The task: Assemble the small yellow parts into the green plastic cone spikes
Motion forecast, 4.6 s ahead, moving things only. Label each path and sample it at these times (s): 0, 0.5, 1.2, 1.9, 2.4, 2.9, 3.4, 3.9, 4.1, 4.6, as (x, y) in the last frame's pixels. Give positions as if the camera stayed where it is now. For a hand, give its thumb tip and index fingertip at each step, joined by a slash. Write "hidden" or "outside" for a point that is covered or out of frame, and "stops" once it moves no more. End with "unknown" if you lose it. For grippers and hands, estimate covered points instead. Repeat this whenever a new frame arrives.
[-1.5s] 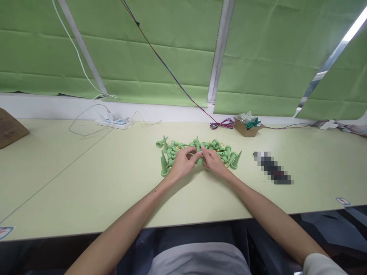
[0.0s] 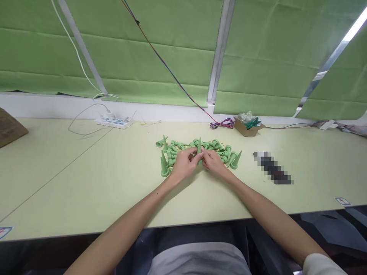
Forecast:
left hand: (202, 153)/(196, 161) (203, 154)/(196, 161) (203, 154)/(196, 161) (202, 154)/(195, 162) (204, 159)/(207, 157) (205, 159)/(207, 159) (205, 158)/(205, 159) (205, 152)/(200, 157) (204, 151)/(198, 158) (204, 150)/(198, 155)
right hand: (200, 147)/(206, 162) (200, 147)/(207, 163) (200, 148)/(207, 163) (201, 148)/(208, 163) (198, 153)/(205, 162) (200, 158)/(205, 162) (203, 161)/(208, 163) (201, 149)/(208, 163) stops

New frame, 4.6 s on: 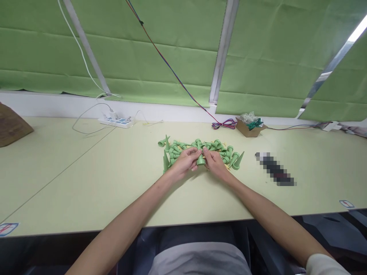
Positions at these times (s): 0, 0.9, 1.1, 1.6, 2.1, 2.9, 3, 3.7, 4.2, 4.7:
left hand: (206, 150)/(200, 155) (204, 156)/(199, 159) (203, 161)/(207, 160) (205, 161)/(206, 161) (207, 156)/(201, 157) (204, 151)/(203, 154) (204, 151)/(204, 154) (201, 145)/(197, 158) (204, 149)/(204, 157) (203, 151)/(202, 159)
right hand: (204, 148)/(208, 162) (203, 148)/(209, 161) (203, 151)/(210, 161) (202, 150)/(210, 161) (203, 150)/(210, 161) (203, 150)/(207, 160) (202, 150)/(207, 161) (196, 156)/(208, 163) stops

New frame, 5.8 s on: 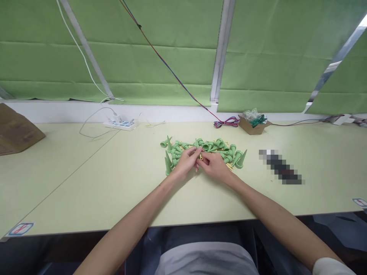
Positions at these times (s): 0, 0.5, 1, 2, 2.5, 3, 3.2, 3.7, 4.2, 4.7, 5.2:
green plastic cone spike: (198, 156) (196, 154) (198, 175) stops
small yellow valve part: (201, 157) (201, 156) (204, 174) stops
left hand: (204, 148)/(205, 154) (200, 148)/(195, 155) (202, 166)/(201, 163) (192, 152)/(197, 153) (190, 154)/(195, 155) (197, 157)/(203, 153) (199, 160)/(207, 155) (199, 157)/(202, 151) (199, 159)/(201, 150) (202, 162)/(202, 152) (203, 162)/(202, 153)
right hand: (200, 160)/(209, 165) (201, 160)/(211, 165) (205, 153)/(213, 160) (203, 152)/(206, 152) (203, 154)/(203, 153) (208, 153)/(203, 148) (207, 156)/(201, 150) (208, 155)/(202, 149) (210, 156)/(201, 148) (215, 155)/(207, 147) (216, 155)/(209, 148)

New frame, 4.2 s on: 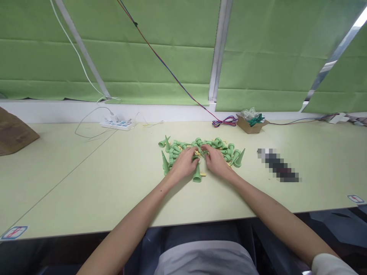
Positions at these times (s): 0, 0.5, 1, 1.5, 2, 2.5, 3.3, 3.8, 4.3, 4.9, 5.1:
tiny yellow plastic part: hidden hidden hidden hidden hidden (207, 154) (202, 151) (200, 150) stops
left hand: (198, 158)/(200, 150) (200, 161)/(200, 151) (201, 162)/(200, 153) (201, 162)/(201, 152) (201, 163)/(201, 153) (201, 159)/(203, 154) (200, 153)/(203, 155) (199, 151)/(201, 154) (199, 150)/(201, 154) (199, 149)/(198, 157) (199, 148)/(198, 157)
right hand: (208, 155)/(200, 147) (214, 155)/(205, 147) (215, 154)/(208, 148) (214, 155)/(208, 148) (213, 155)/(207, 150) (211, 157)/(206, 154) (204, 153)/(202, 152) (203, 149)/(201, 149) stops

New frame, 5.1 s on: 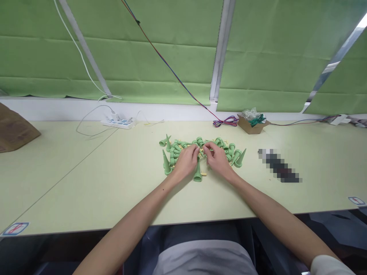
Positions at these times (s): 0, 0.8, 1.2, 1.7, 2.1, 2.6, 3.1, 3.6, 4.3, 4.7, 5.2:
green plastic cone spike: (197, 173) (197, 173) (198, 178) (199, 178) (198, 174) (198, 174) (199, 170) (199, 170) (201, 169) (202, 168) (195, 153)
small yellow valve part: (204, 174) (204, 174) (205, 175) (205, 176) (204, 173) (204, 171) (205, 167) (205, 167) hidden hidden hidden
left hand: (199, 148)/(199, 156) (204, 157)/(200, 164) (204, 165)/(200, 172) (201, 166)/(201, 171) (200, 161)/(203, 166) (199, 161)/(201, 166) (199, 157)/(202, 159) (200, 156)/(204, 159) (202, 159)/(205, 163) (205, 160)/(207, 163) (200, 151)/(202, 154)

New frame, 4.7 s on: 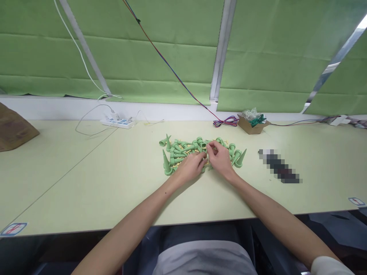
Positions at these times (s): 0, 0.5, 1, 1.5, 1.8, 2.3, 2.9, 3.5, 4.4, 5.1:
green plastic cone spike: (202, 168) (195, 153) (194, 151) (192, 150) (192, 150) (193, 151) (194, 152) stops
left hand: (205, 160)/(207, 163) (200, 151)/(203, 154) (199, 149)/(201, 153) (198, 147)/(198, 152) (198, 147)/(199, 153) (200, 149)/(200, 153) (200, 149)/(201, 155) stops
right hand: (207, 145)/(207, 150) (208, 145)/(207, 150) (207, 145)/(207, 150) (207, 146)/(207, 151) (207, 146)/(207, 151) (203, 148)/(204, 155) (203, 148)/(207, 156) stops

